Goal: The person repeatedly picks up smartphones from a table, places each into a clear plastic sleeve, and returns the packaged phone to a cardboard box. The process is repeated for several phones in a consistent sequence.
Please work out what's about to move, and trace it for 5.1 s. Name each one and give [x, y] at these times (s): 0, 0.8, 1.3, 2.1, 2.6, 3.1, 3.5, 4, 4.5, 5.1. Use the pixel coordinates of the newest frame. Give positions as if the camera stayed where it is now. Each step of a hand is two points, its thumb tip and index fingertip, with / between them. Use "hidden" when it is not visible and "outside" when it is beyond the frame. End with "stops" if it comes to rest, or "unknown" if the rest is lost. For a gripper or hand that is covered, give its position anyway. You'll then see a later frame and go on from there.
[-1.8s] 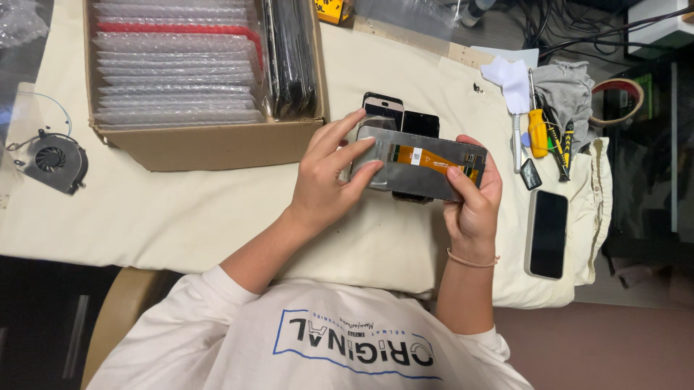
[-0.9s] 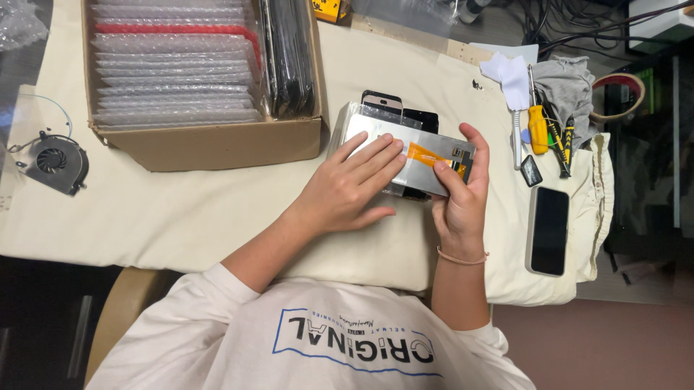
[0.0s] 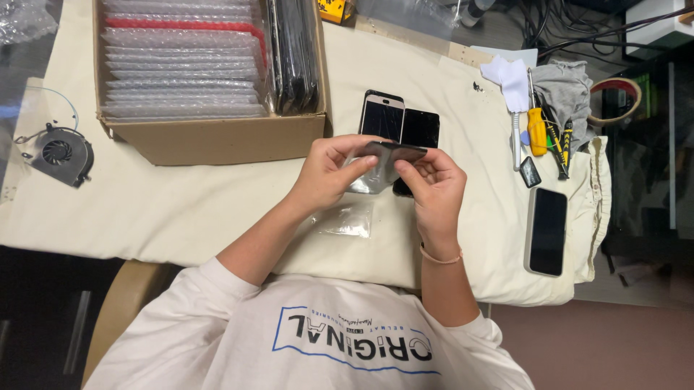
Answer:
black phone screen with orange flex cable: [388, 160] [382, 201] [392, 191] [375, 198] [388, 200] [383, 204] [378, 198] [375, 185] outside [288, 66]
clear plastic sleeve: [360, 195] [368, 212] [384, 199] [378, 189] [390, 198] [390, 176] [378, 196] [374, 182] outside [286, 67]
left hand: [379, 157]/[387, 137] [374, 202]/[382, 198] [370, 192]/[387, 179] [362, 231]/[368, 149] [361, 197]/[374, 194] [359, 198]/[328, 149] [369, 207]/[366, 191] [339, 190]/[340, 186] [346, 178]/[338, 179] [340, 168]/[330, 172]
right hand: [395, 162]/[405, 150] [396, 207]/[396, 204] [419, 182]/[415, 187] [404, 191]/[414, 189] [430, 182]/[441, 178] [409, 175]/[414, 151] [408, 171]/[399, 153] [390, 190]/[400, 198] outside [286, 23]/[292, 5]

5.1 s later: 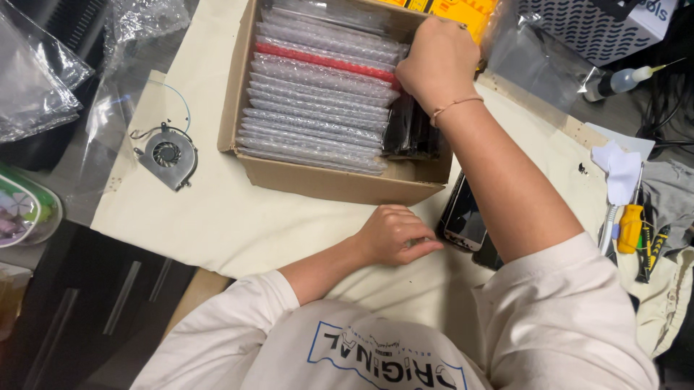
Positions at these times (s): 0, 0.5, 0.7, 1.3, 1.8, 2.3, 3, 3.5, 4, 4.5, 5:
black phone screen with orange flex cable: [407, 114] [397, 118] [412, 99] [412, 99] hidden hidden hidden hidden hidden hidden hidden
clear plastic sleeve: [404, 114] [396, 118] [412, 99] [412, 99] hidden hidden hidden hidden hidden hidden hidden
gold-framed cracked phone screen: [464, 217] [464, 217] [464, 217] [464, 217] [464, 217] [464, 217] [485, 200] [532, 210] [523, 214] [519, 222] [511, 225]
clear plastic sleeve: hidden hidden hidden [532, 87] [540, 242] [448, 278] [432, 276] [426, 281] [424, 284] stops
left hand: [443, 244]/[428, 242] [441, 242]/[430, 241] [441, 250]/[431, 247] [442, 258]/[434, 246] [487, 317]/[495, 251] [449, 232]/[461, 231] [447, 219]/[452, 213] [448, 225]/[450, 213] [445, 227]/[451, 216] stops
right hand: [416, 66]/[427, 48] [412, 62]/[405, 55] [411, 73]/[445, 108] [543, 127]/[542, 123] [567, 201]/[563, 241] [512, 269]/[485, 278] [489, 197]/[496, 196] [521, 212]/[540, 202] [512, 216]/[528, 205] [507, 224]/[524, 207] [502, 226]/[520, 213]

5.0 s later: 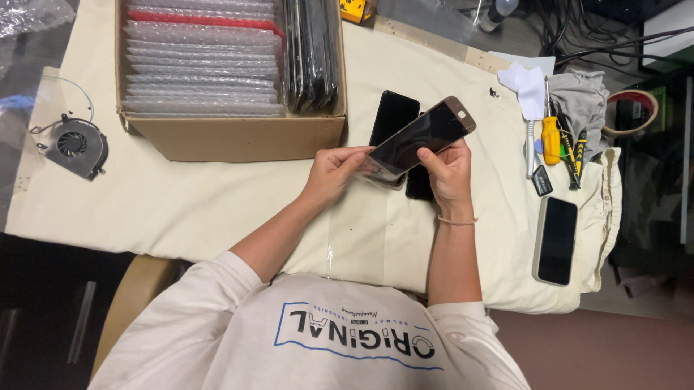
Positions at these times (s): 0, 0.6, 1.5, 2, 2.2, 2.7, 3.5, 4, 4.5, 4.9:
gold-framed cracked phone screen: [421, 139] [403, 145] [390, 186] [414, 199] [388, 207] [384, 208] [380, 209] [413, 76] outside [289, 7]
clear plastic sleeve: [361, 222] [360, 215] [382, 200] [406, 203] [386, 201] [391, 194] [380, 209] [411, 62] outside [288, 6]
left hand: [364, 153]/[374, 146] [373, 161]/[372, 141] [398, 171]/[406, 148] [412, 195]/[420, 155] [388, 228]/[390, 155] [363, 218]/[327, 178] [367, 215]/[371, 207] [394, 206]/[394, 195] [395, 198]/[389, 198] [393, 198]/[387, 197]
right hand: [419, 147]/[432, 130] [388, 171]/[403, 149] [417, 180]/[423, 172] [399, 202]/[399, 196] [403, 200]/[401, 195] [421, 175]/[425, 151] [390, 217]/[387, 204] [435, 51]/[455, 69] outside outside

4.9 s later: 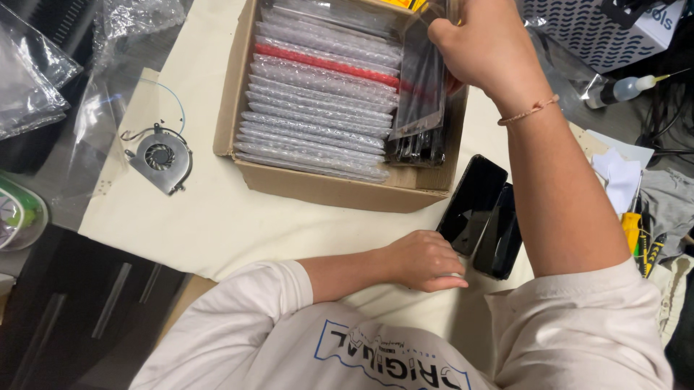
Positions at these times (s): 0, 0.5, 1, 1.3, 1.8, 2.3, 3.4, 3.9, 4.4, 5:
gold-framed cracked phone screen: [421, 78] [460, 119] [412, 114] [405, 115] [400, 115] [411, 101] hidden hidden hidden hidden
clear plastic sleeve: [421, 78] [458, 119] [411, 114] [404, 115] [400, 115] [411, 101] hidden hidden hidden hidden
clear plastic sleeve: hidden hidden hidden hidden hidden [559, 69] outside [523, 337] [454, 261] [437, 284]
left hand: [465, 283]/[455, 275] [467, 284]/[455, 275] [466, 283]/[453, 273] [465, 283]/[454, 274] [464, 284]/[447, 275] [508, 305]/[502, 290] outside/[622, 279] [491, 355]/[505, 297] [437, 285]/[438, 271] [455, 230]/[465, 222]
right hand: [450, 33]/[458, 34] [473, 75]/[502, 78] [433, 62]/[447, 68] [405, 60]/[438, 78] [413, 85]/[409, 85] [561, 130]/[579, 106] [567, 357]/[590, 356] [517, 301]/[521, 288] [483, 251]/[478, 236] [496, 232]/[533, 230]

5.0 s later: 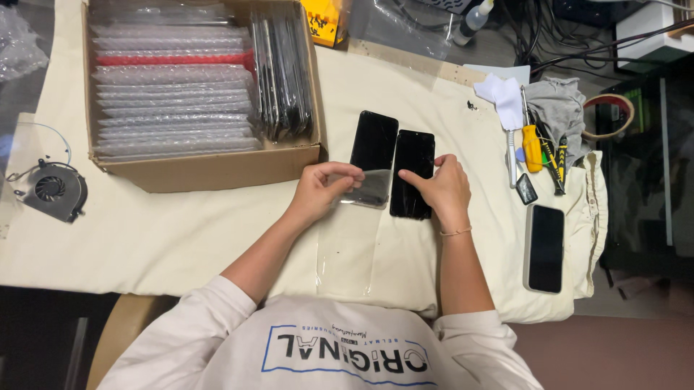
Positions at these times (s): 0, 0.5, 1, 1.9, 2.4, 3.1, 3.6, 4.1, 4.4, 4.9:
black phone screen with silver back: [413, 173] [461, 146] [423, 139] [392, 172] [392, 170] [398, 170] [387, 167] [396, 166] [379, 185] [372, 211]
clear plastic sleeve: [352, 233] [350, 228] [343, 234] [340, 174] [342, 162] [352, 166] [343, 161] [369, 207] [367, 202] [367, 220]
left hand: [354, 179]/[361, 169] [354, 173]/[360, 165] [361, 180]/[367, 170] [359, 185]/[370, 179] [365, 196]/[377, 186] [372, 180]/[370, 177] [382, 190]/[392, 168] [372, 179]/[381, 165] [369, 179]/[379, 162] [360, 215]/[371, 201]
right hand: [401, 174]/[438, 165] [477, 157]/[482, 151] [434, 155]/[446, 139] [472, 178]/[426, 158] [417, 182]/[445, 156] [409, 185]/[447, 164] [399, 182]/[437, 157] [392, 189]/[395, 181] [398, 182]/[399, 174] [397, 211]/[401, 206]

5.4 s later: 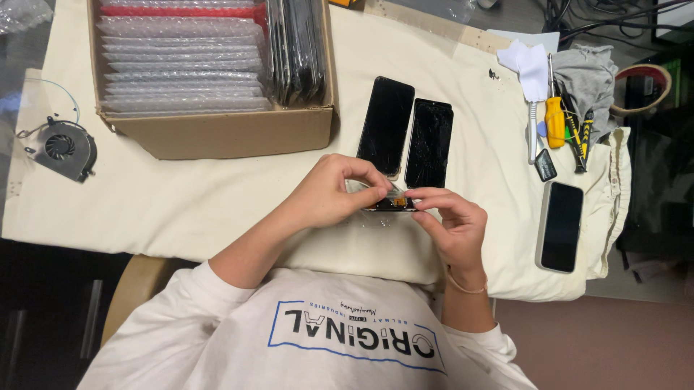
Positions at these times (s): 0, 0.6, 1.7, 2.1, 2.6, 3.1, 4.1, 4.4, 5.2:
black phone screen with silver back: [390, 204] [397, 198] [388, 213] [395, 202] [278, 71] outside outside stops
clear plastic sleeve: [386, 204] [398, 187] [390, 199] [395, 202] [277, 77] outside outside stops
clear plastic sleeve: hidden hidden hidden hidden hidden hidden outside outside [373, 188]
left hand: [383, 192]/[387, 194] [393, 203]/[403, 166] [378, 259]/[383, 197] [355, 203]/[362, 206] [206, 38]/[214, 41] outside [392, 147]/[395, 125] [393, 138]/[394, 121] [384, 182]/[387, 176]
right hand: [410, 211]/[417, 208] [452, 178]/[473, 185] [388, 182]/[390, 154] [422, 186]/[387, 168] [326, 83]/[332, 88] outside [437, 36]/[444, 12] [443, 36]/[445, 36] [458, 146]/[404, 150]

